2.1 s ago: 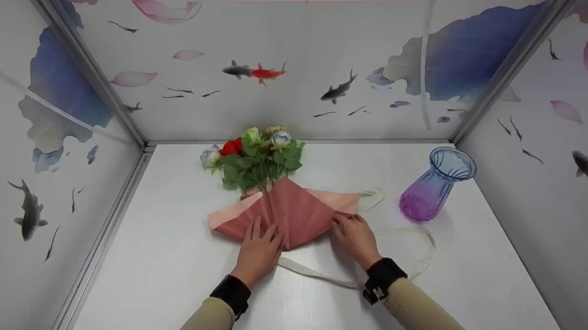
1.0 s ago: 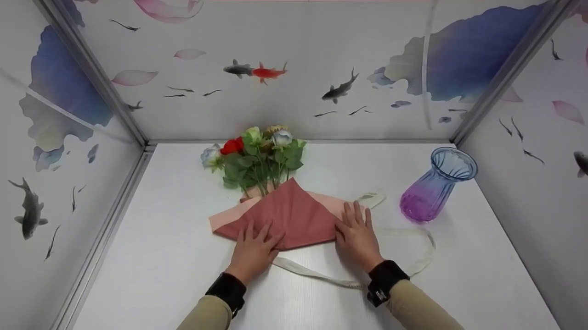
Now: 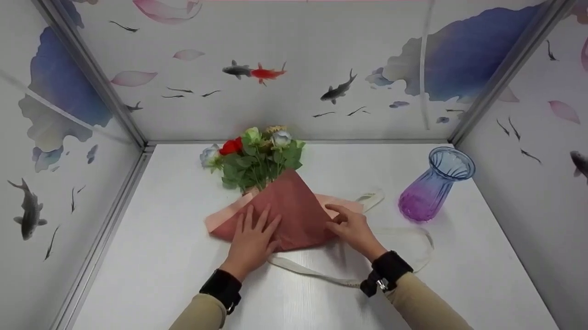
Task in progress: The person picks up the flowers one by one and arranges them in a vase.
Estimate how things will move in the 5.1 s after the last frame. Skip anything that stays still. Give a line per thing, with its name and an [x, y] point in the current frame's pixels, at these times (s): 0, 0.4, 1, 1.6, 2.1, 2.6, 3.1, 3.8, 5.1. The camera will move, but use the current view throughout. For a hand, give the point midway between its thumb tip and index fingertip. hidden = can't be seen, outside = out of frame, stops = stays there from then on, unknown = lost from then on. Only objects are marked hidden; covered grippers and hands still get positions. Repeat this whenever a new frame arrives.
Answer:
pink wrapping paper: [286, 215] [285, 219] [287, 221] [288, 221] [287, 224] [292, 223] [291, 227] [291, 239] [296, 233]
left hand: [285, 229] [272, 209] [286, 226] [293, 232] [261, 231] [243, 237] [255, 249] [261, 260] [277, 275]
right hand: [329, 215] [325, 231] [315, 216] [306, 217] [333, 218] [331, 234] [332, 254] [343, 248] [344, 237]

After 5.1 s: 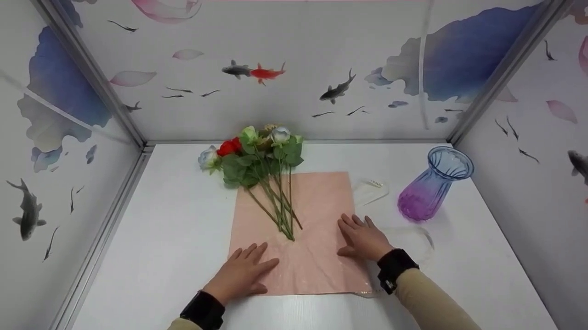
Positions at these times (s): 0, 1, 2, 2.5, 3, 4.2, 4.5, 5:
green rose: [291, 169] [291, 169] [293, 173] [303, 179] [308, 195] [310, 205] stops
left hand: [277, 275] [282, 260] stops
right hand: [343, 236] [311, 240] [297, 238] [312, 238] [313, 254] [328, 231] [327, 226] [323, 218]

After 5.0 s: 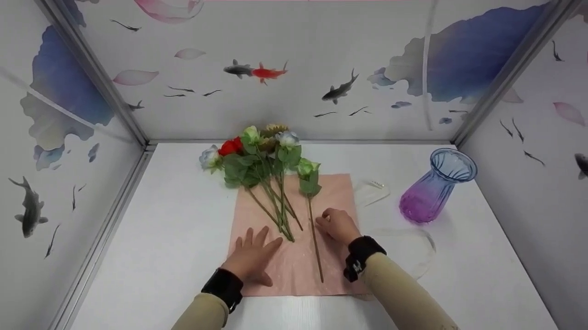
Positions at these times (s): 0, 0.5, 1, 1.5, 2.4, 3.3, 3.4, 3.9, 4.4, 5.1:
green rose: [311, 205] [311, 206] [321, 211] [331, 202] [342, 183] [333, 184] [333, 184] [335, 179] [336, 174] [341, 169]
left hand: [282, 261] [281, 261] [281, 261] [282, 262] [282, 249] [298, 248] [298, 252] [296, 254] [293, 261] [293, 259]
right hand: [323, 219] [317, 219] [327, 224] [334, 216] [339, 201] [331, 202] [332, 201] [332, 198] [332, 195] [334, 190]

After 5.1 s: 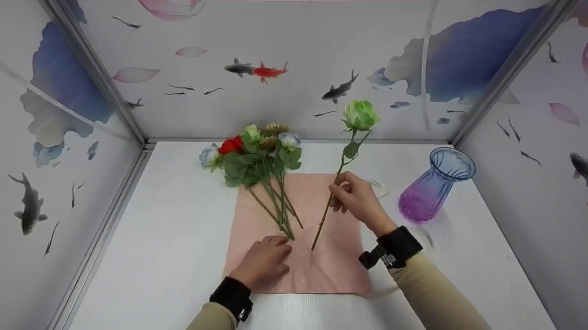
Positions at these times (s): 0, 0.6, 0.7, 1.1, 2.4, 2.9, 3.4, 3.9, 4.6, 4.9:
green rose: [342, 167] [375, 147] [389, 139] [438, 128] [532, 146] [529, 151] [515, 154] [501, 155] [486, 166] [485, 165]
right hand: [335, 188] [361, 169] [372, 163] [412, 148] [531, 143] [512, 153] [487, 163] [472, 170] [475, 166] [473, 165]

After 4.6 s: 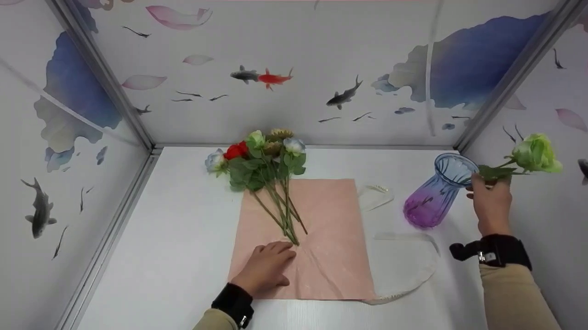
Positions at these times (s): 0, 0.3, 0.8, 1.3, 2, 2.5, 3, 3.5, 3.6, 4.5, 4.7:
green rose: [492, 172] [491, 171] [491, 170] [475, 173] [437, 174] [429, 176] [427, 176] [427, 176] [427, 176] [427, 176] [420, 175]
blue and purple glass vase: [439, 192] [439, 192] [438, 191] [423, 195] [392, 195] [386, 197] [385, 196] [385, 196] [385, 196] [384, 197] [378, 196]
left hand: [297, 268] [297, 268] [298, 268] [297, 268] [293, 235] [275, 206] [277, 210] [266, 218] [263, 216] [260, 203] [260, 192]
right hand: [480, 172] [478, 171] [462, 178] [435, 187] [399, 193] [391, 195] [390, 195] [390, 195] [390, 196] [389, 195] [383, 196]

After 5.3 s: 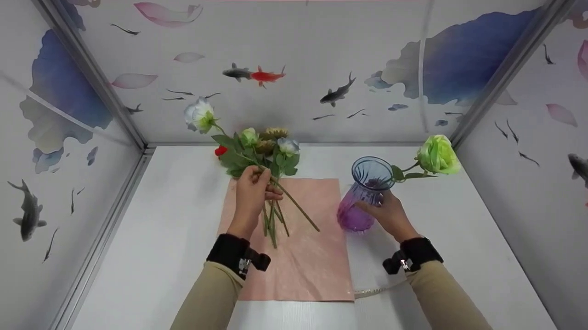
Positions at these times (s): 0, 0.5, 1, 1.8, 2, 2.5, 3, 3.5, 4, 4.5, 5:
pale blue-white rose: [246, 159] [253, 137] [260, 126] [304, 126] [317, 129] [333, 143] [345, 155] [351, 157] stops
left hand: [273, 171] [284, 149] [292, 134] [332, 141] [341, 147] [352, 160] [360, 166] [356, 173] [340, 194] [309, 203] [278, 206]

